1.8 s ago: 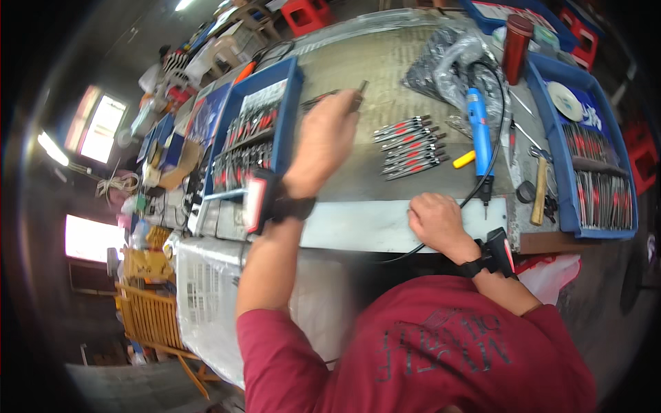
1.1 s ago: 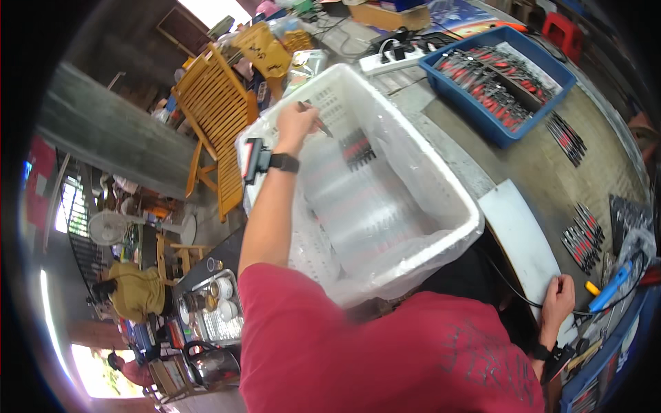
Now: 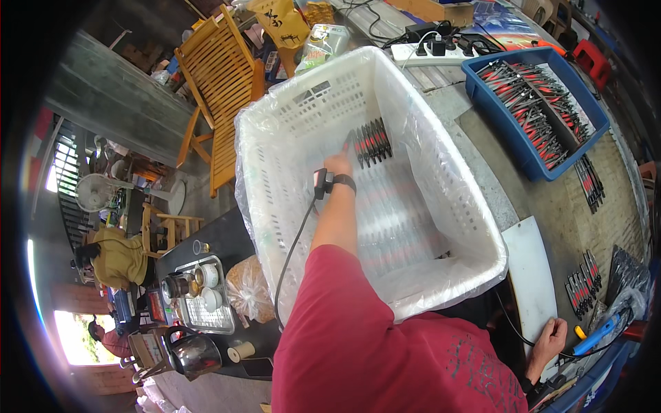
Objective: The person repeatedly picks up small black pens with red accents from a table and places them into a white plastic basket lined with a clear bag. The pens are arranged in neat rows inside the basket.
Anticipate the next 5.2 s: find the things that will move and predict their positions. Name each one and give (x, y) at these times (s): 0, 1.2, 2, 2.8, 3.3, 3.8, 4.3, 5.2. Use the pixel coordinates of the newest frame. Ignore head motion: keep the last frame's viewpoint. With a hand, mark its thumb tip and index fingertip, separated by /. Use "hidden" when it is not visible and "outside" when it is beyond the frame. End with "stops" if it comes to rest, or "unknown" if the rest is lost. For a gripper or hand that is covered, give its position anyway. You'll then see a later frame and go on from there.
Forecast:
black pen with red accents: (573, 302) (573, 302) (573, 302) (575, 301) (587, 160) (339, 114) (326, 140) (339, 153)
left hand: (344, 152)/(343, 159) (343, 117)/(343, 121) (599, 273)/(605, 267) (567, 295)/(573, 292) (587, 161)/(586, 145) (340, 106)/(335, 105) (321, 133)/(321, 137) (342, 159)/(336, 164)

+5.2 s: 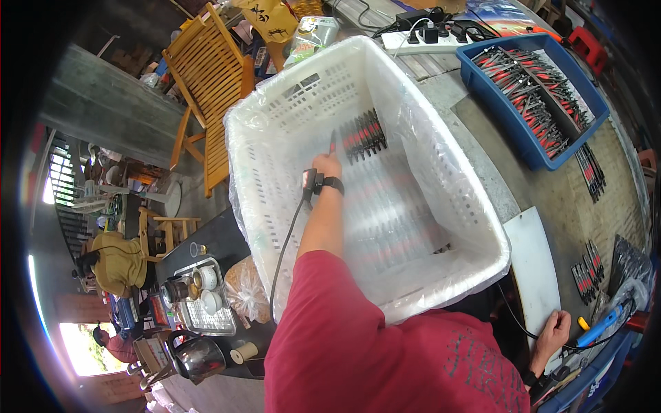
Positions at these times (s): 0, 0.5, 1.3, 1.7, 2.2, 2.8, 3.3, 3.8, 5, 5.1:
black pen with red accents: (580, 285) (580, 285) (580, 285) (580, 285) (580, 285) (578, 284) (573, 289) (613, 229) (312, 136) (315, 137)
left hand: (335, 152)/(330, 157) (343, 149)/(339, 155) (341, 154)/(341, 153) (334, 132)/(333, 136) (579, 132)/(582, 121) (575, 289)/(577, 282) (570, 286)/(573, 283) (620, 233)/(629, 217) (310, 135)/(311, 135) (310, 135)/(313, 136)
right hand: (557, 314)/(557, 318) (558, 313)/(557, 318) (557, 313)/(557, 318) (554, 314)/(554, 317) (548, 310)/(549, 313) (547, 305)/(547, 309) (547, 308)/(547, 311) (549, 309)/(549, 311) (557, 310)/(557, 315) (558, 311)/(557, 316)

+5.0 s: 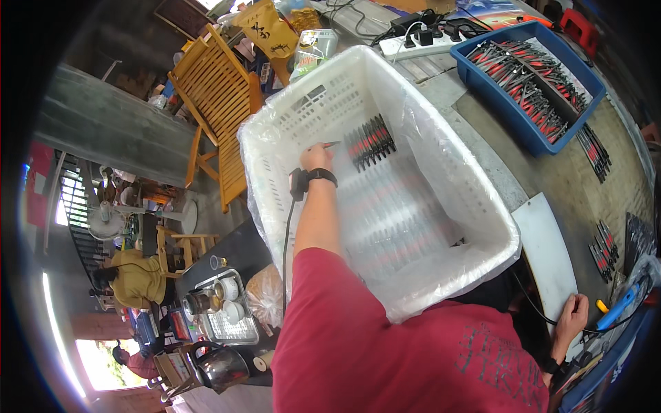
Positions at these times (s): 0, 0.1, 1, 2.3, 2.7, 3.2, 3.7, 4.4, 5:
black pen with red accents: (323, 146) (326, 147) (342, 156) (348, 153) hidden hidden hidden hidden hidden
black pen with red accents: (600, 263) (600, 263) (600, 263) (600, 263) (600, 263) (600, 263) (597, 262) (607, 251) (350, 95)
left hand: (321, 144)/(322, 145) (321, 145)/(324, 145) (346, 165)/(342, 171) (345, 162)/(343, 162) (344, 103)/(340, 99) (631, 227)/(638, 217) (595, 268)/(596, 261) (618, 252)/(623, 238) (348, 82)/(346, 80)
right hand: (575, 295)/(575, 301) (575, 296)/(576, 301) (575, 297)/(576, 303) (575, 297)/(575, 302) (570, 299)/(571, 300) (566, 294)/(566, 298) (565, 293)/(564, 294) (565, 293)/(565, 297) (569, 297)/(570, 298)

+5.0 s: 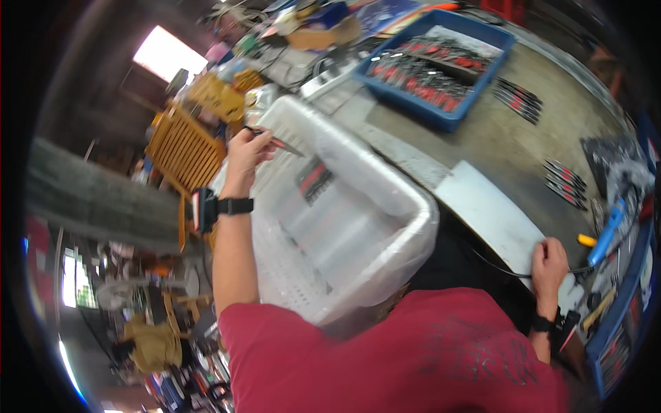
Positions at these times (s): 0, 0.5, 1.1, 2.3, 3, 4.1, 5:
black pen with red accents: (275, 141) (278, 183) (291, 194) (302, 192) (303, 192) hidden hidden
left hand: (268, 133)/(268, 131) (273, 180)/(273, 182) (289, 195)/(292, 200) (306, 201)/(305, 203) (307, 201)/(305, 204) (559, 160)/(568, 149) (573, 195)/(578, 188)

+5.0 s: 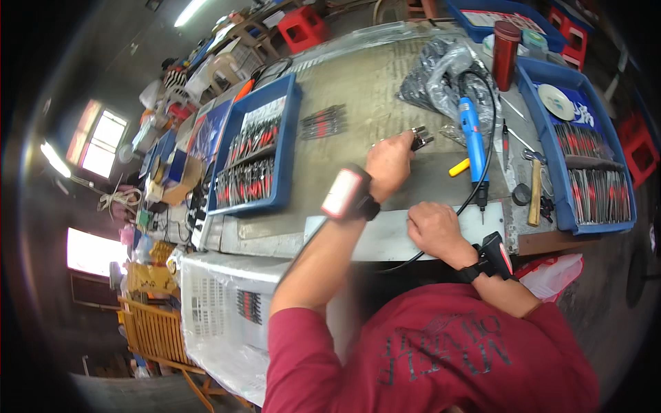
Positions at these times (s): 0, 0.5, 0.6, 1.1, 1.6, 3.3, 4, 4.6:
black pen with red accents: (411, 145) (192, 260) (187, 284) (225, 319) (238, 324) (252, 319) (255, 317) hidden
left hand: (411, 152)/(409, 143) (185, 256)/(185, 251) (180, 280)/(181, 279) (220, 316)/(220, 317) (236, 324)/(237, 326) (255, 322)/(257, 323) (259, 324)/(261, 322) (209, 303)/(209, 302)
right hand: (415, 221)/(418, 222) (423, 213)/(426, 211) (425, 210)/(429, 208) (434, 202)/(440, 200) (438, 199)/(445, 198) (440, 198)/(447, 197) (437, 200)/(445, 197) (430, 204)/(436, 203)

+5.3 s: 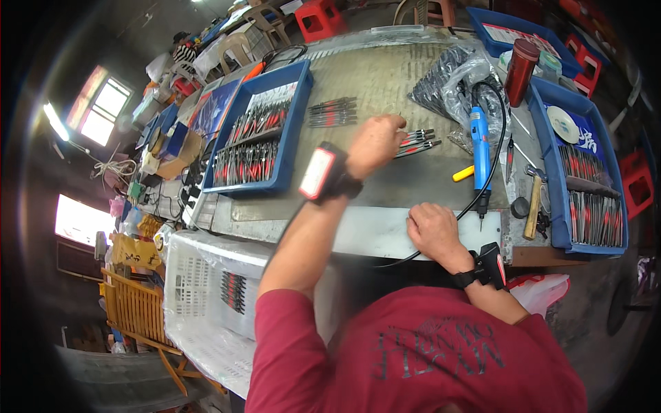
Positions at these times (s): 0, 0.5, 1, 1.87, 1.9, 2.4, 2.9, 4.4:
black pen with red accents: (411, 134) (404, 134) (342, 88) (197, 302) (200, 302) (214, 312) (229, 311) (234, 309)
left hand: (403, 132)/(401, 124) (409, 139)/(404, 134) (338, 101)/(334, 93) (189, 299)/(192, 300) (191, 300)/(195, 301) (212, 311)/(214, 311) (227, 313)/(232, 317) (240, 311)/(244, 315)
right hand: (414, 220)/(418, 221) (413, 222)/(417, 224) (413, 222)/(418, 222) (427, 208)/(432, 208) (427, 207)/(433, 207) (433, 203)/(439, 202) (435, 202)/(443, 202) (438, 199)/(444, 199)

